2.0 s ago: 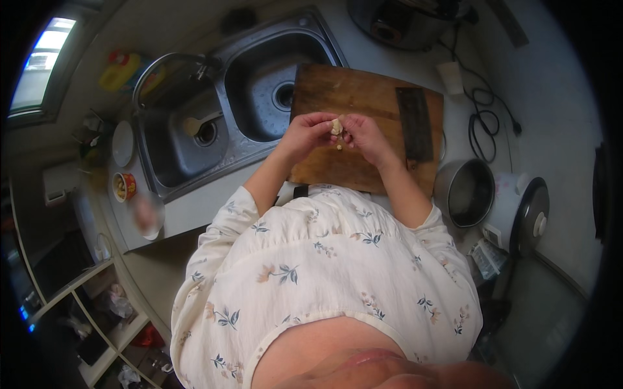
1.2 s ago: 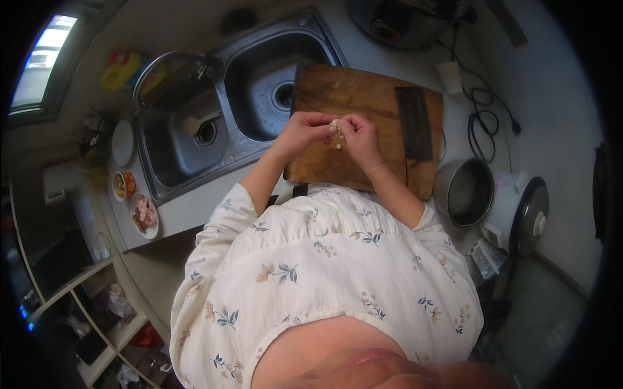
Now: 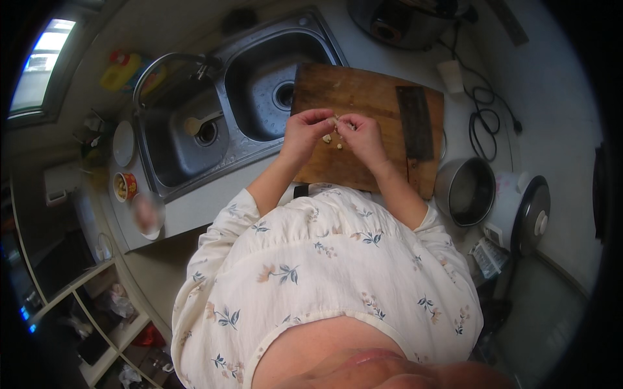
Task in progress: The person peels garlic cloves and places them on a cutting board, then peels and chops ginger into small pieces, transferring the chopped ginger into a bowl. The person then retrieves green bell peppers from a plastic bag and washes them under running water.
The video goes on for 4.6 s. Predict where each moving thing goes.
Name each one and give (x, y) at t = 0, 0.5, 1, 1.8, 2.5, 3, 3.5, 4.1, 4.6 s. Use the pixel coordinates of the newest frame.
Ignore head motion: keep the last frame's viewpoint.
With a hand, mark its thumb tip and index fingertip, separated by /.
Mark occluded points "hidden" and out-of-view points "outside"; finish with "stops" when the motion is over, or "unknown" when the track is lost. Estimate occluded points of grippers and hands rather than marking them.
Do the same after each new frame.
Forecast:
garlic clove: (333, 121) (336, 129) (335, 130) (336, 130) (341, 128) (337, 125) (339, 130) stops
papery garlic skins: (350, 126) (348, 135) (356, 133) (347, 132) (364, 127) hidden hidden hidden (350, 131)
left hand: (332, 121)/(330, 114) (331, 128)/(333, 125) (331, 129)/(332, 124) (332, 130)/(337, 124) (337, 129)/(339, 121) (338, 129)/(339, 121) (338, 133)/(338, 126) (336, 131)/(338, 126) (339, 127)/(344, 121)
right hand: (337, 123)/(337, 124) (339, 134)/(341, 133) (339, 130)/(338, 129) (352, 125)/(348, 130) (350, 125)/(352, 124) (344, 126)/(342, 126) (346, 131)/(344, 132) (347, 131)/(346, 133) (353, 124)/(351, 126)

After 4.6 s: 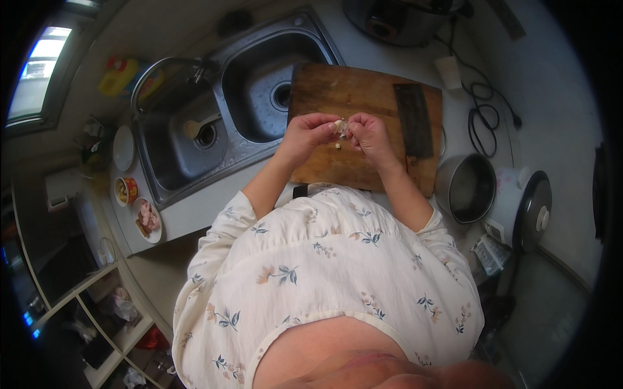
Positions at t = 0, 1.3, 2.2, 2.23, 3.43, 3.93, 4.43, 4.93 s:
left hand: (334, 125)/(339, 119) (326, 124)/(329, 117) (326, 134)/(331, 124) (327, 135)/(331, 125) (330, 125)/(332, 121) (333, 131)/(334, 124) (331, 127)/(334, 119) (322, 120)/(324, 115)
right hand: (348, 122)/(346, 124) (349, 119)/(346, 120) (341, 128)/(335, 132) (341, 128)/(336, 132) (343, 129)/(342, 125) (345, 128)/(343, 126) (344, 123)/(342, 126) (351, 124)/(348, 122)

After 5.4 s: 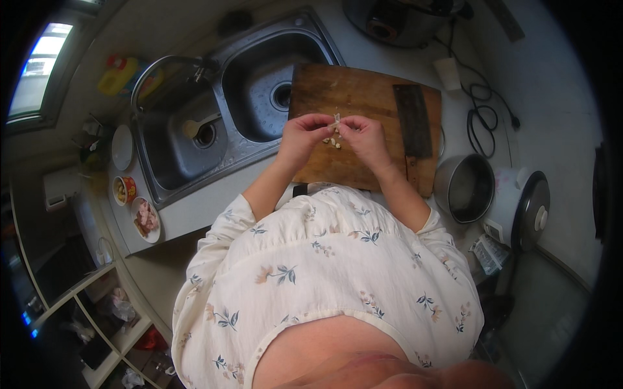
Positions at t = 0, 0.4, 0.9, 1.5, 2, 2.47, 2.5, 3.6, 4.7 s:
garlic clove: (334, 124) (329, 125) (329, 123) (332, 126) (328, 126) (323, 128) (323, 127) (315, 135) (308, 128)
papery garlic skins: (338, 119) (343, 118) hidden hidden hidden hidden hidden hidden (358, 115)
left hand: (331, 129)/(331, 120) (328, 129)/(330, 118) (326, 127)/(329, 118) (327, 128)/(333, 120) (324, 126)/(327, 116) (323, 131)/(324, 117) (322, 130)/(324, 117) (314, 138)/(318, 130) (272, 122)/(280, 129)
right hand: (340, 124)/(337, 125) (343, 122)/(341, 123) (336, 130)/(333, 129) (334, 128)/(335, 130) (341, 122)/(339, 126) (333, 126)/(333, 125) (334, 126)/(333, 125) (353, 130)/(358, 131) (355, 87)/(354, 99)

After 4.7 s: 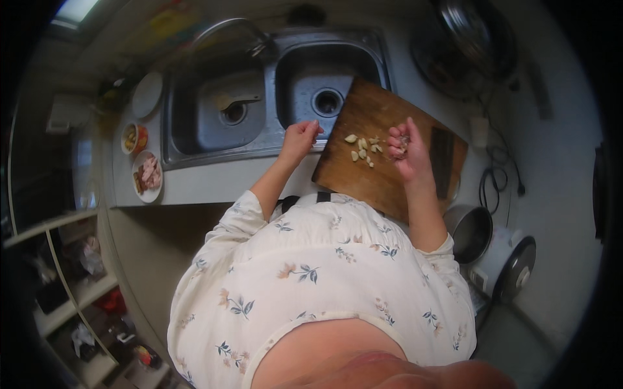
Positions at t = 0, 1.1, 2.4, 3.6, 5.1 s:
left hand: (316, 122)/(320, 132) (207, 130)/(197, 117) (214, 207)/(202, 190) (190, 232)/(190, 228) (111, 251)/(103, 252)
right hand: (407, 119)/(404, 129) (253, 149)/(257, 143) (260, 134)/(260, 120) (263, 141)/(269, 139) (266, 130)/(278, 132)

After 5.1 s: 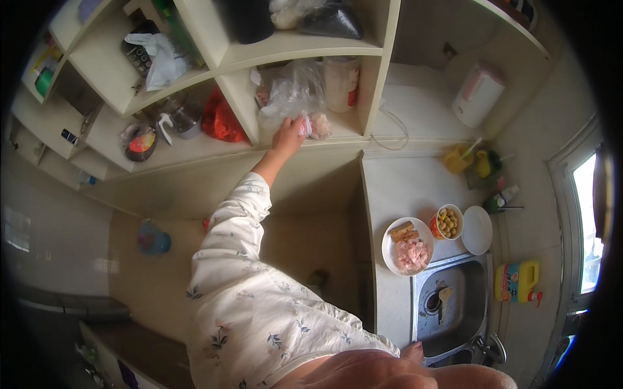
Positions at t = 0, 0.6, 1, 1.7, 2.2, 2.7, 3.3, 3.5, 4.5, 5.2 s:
clear plastic bag: (292, 100) (283, 98) (283, 98) (275, 103) stops
small piece of ginger: hidden hidden hidden hidden hidden (402, 201) (442, 313) (443, 315) (431, 321) (434, 356)
left hand: (302, 137)/(301, 120) (296, 112)/(281, 112) (297, 120)/(286, 113) (319, 90)/(316, 89) (313, 90)/(311, 84) (398, 201)/(405, 193) (444, 307)/(446, 314) (446, 306)/(446, 317) (435, 315)/(436, 317) (435, 352)/(435, 353)
right hand: (420, 343)/(415, 347) (419, 341)/(414, 346) (418, 341)/(413, 345) (417, 341)/(412, 343) (411, 338)/(409, 340) (410, 325)/(409, 327) (521, 385)/(521, 384) unknown

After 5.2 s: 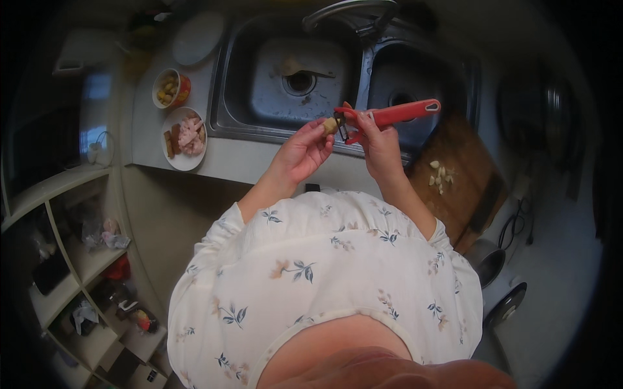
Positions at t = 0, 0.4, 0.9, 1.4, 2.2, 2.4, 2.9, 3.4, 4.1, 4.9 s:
small piece of ginger: (329, 124) (329, 134) (321, 134) (319, 124) (315, 114) (317, 116) (320, 121) (320, 125) (318, 123) (315, 119)
red vegetable peeler: (386, 117) (372, 118) (368, 115) (373, 110) (379, 106) (368, 112) (364, 110) (374, 108) (375, 108) (361, 103)
left hand: (318, 124)/(326, 121) (321, 133)/(328, 128) (321, 138)/(326, 126) (313, 127)/(319, 118) (308, 117)/(311, 106) (318, 124)/(316, 108) (320, 128)/(319, 115) (316, 129)/(316, 116) (315, 126)/(315, 113) (313, 122)/(313, 111)
right hand: (362, 112)/(358, 113) (346, 118)/(339, 122) (342, 120)/(342, 120) (349, 108)/(348, 107) (361, 97)/(351, 97) (346, 105)/(336, 107) (340, 108)/(334, 112) (348, 106)/(346, 112) (344, 105)/(340, 108) (337, 105)/(332, 108)

